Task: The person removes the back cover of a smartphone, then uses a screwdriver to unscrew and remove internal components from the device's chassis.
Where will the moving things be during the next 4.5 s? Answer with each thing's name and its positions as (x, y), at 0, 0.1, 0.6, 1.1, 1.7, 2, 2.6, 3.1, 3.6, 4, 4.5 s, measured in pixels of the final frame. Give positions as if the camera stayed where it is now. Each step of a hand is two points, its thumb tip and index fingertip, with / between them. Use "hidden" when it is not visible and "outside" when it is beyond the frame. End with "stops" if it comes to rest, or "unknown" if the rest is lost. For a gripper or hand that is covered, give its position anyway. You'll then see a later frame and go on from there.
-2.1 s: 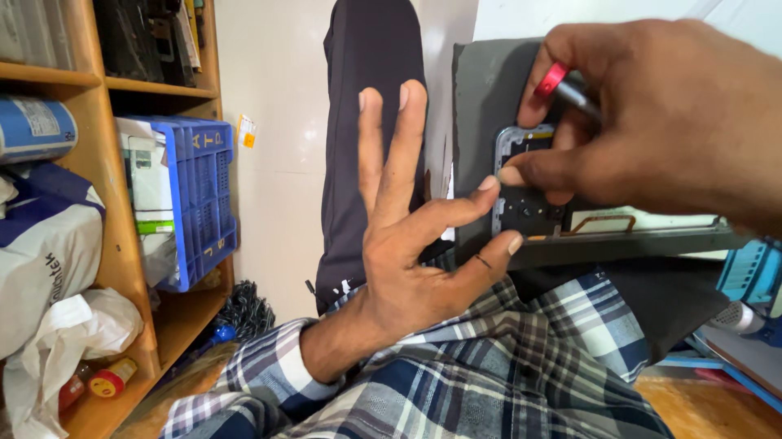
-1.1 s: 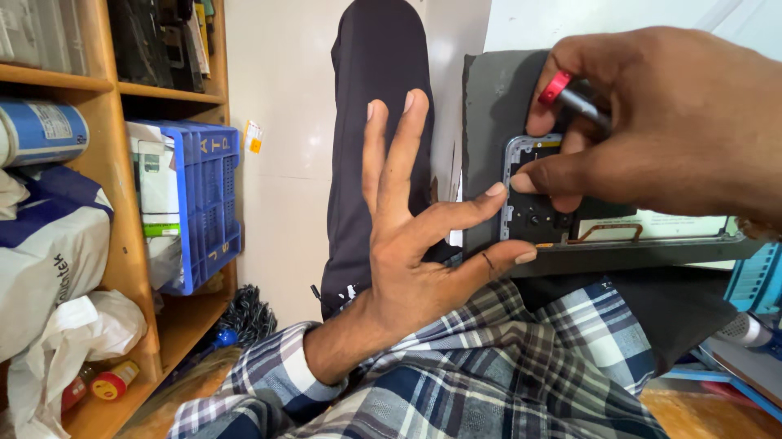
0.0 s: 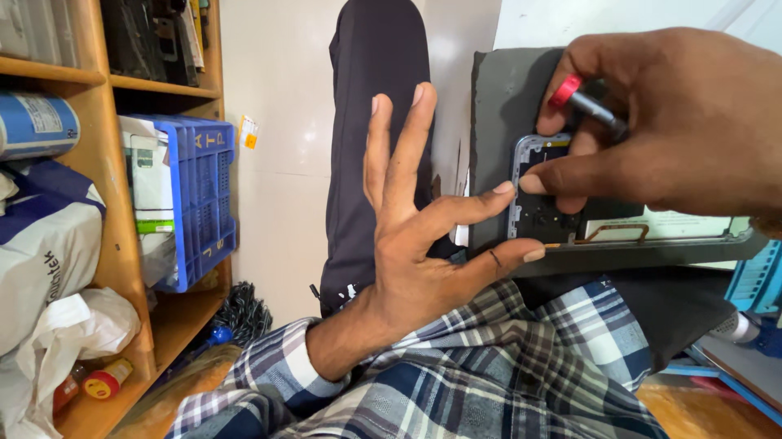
grey precision screwdriver with red cap: (596, 111) (598, 107) (592, 110) (587, 108) (610, 105) (616, 110) (614, 115) (615, 93) (618, 96) (613, 113) (588, 120)
left hand: (535, 253)/(507, 205) (528, 257)/(500, 209) (532, 238)/(510, 223) (527, 221)/(511, 225) (513, 204)/(501, 150) (532, 204)/(476, 30) (526, 211)/(500, 55) (520, 202)/(500, 41) (524, 204)/(497, 41) (525, 212)/(496, 44) (530, 205)/(494, 42)
right hand: (531, 185)/(559, 135) (539, 180)/(565, 136) (541, 185)/(565, 136) (552, 184)/(574, 139) (555, 178)/(578, 139) (558, 185)/(585, 142) (560, 189)/(587, 140) (566, 187)/(602, 130) (557, 185)/(593, 134) stops

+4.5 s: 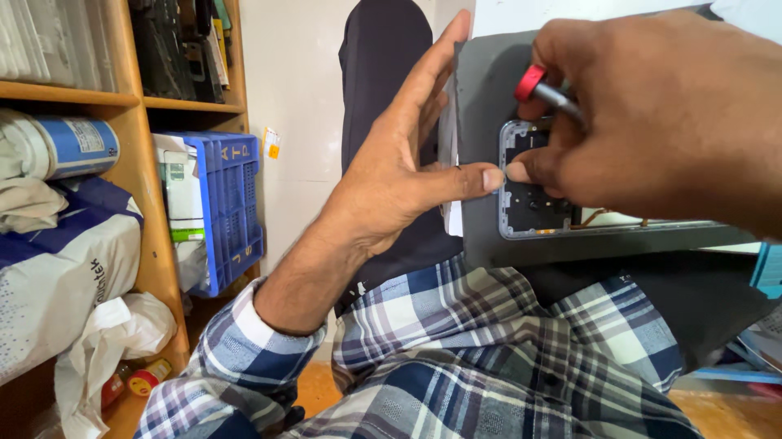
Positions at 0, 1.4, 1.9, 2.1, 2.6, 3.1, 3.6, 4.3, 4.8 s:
grey precision screwdriver with red cap: (558, 101) (557, 97) (573, 84) (493, 71) (459, 71) (448, 101) (459, 86) (478, 60) outside
left hand: (503, 187)/(458, 31) (482, 177)/(466, 29) (538, 252)/(478, 103) (528, 247)/(493, 120) (524, 252)/(487, 97) (522, 257)/(473, 93) (509, 253)/(475, 135) (521, 246)/(489, 109) (499, 236)/(482, 104)
right hand: (536, 172)/(567, 116) (537, 174)/(585, 126) (569, 7)/(532, 72) outside/(460, 35) outside/(449, 67) (486, 14)/(428, 88) (375, 114)/(366, 156) (532, 4)/(458, 77) outside

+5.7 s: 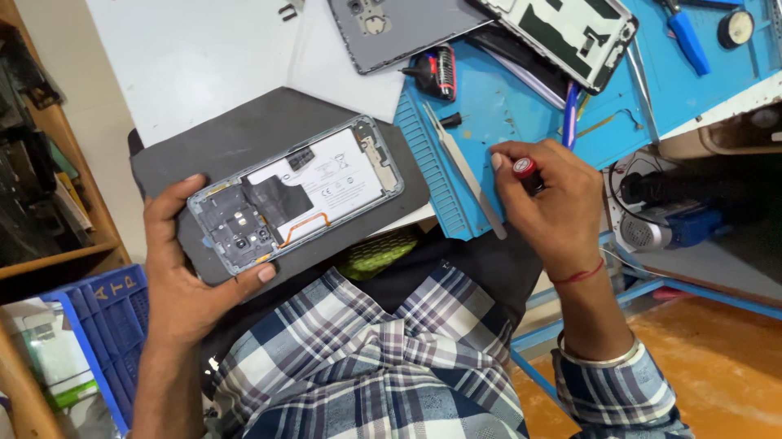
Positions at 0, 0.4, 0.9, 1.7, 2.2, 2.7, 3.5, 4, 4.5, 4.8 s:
grey precision screwdriver with red cap: (530, 179) (524, 156) (556, 121) (268, 250) (275, 252) (271, 257) (201, 238) (189, 291) (281, 170) (248, 176)
left hand: (271, 270)/(199, 188) (285, 273)/(211, 189) (310, 277)/(235, 195) (291, 273)/(211, 198) (289, 271)/(210, 197) (289, 269)/(210, 197) (286, 266)/(212, 199) (219, 273)/(182, 207) (275, 269)/(190, 196) (282, 262)/(219, 205)
right hand: (501, 159)/(498, 149) (484, 144)/(493, 139) (518, 137)/(532, 140) (247, 237)/(247, 228) (256, 246)/(248, 233) (253, 249)/(241, 237) (229, 184)/(193, 163) (227, 285)/(174, 296) (279, 243)/(261, 220) (251, 214)/(232, 181)

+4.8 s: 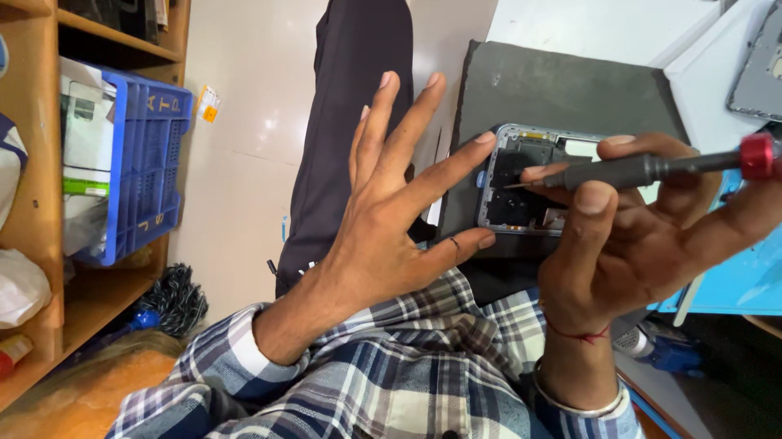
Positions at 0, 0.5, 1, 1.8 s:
grey precision screwdriver with red cap: (635, 171) (614, 174) (608, 190) (565, 219)
right hand: (552, 196)/(633, 172) (563, 193)/(671, 180) (571, 191)/(710, 180) (553, 224)/(604, 168)

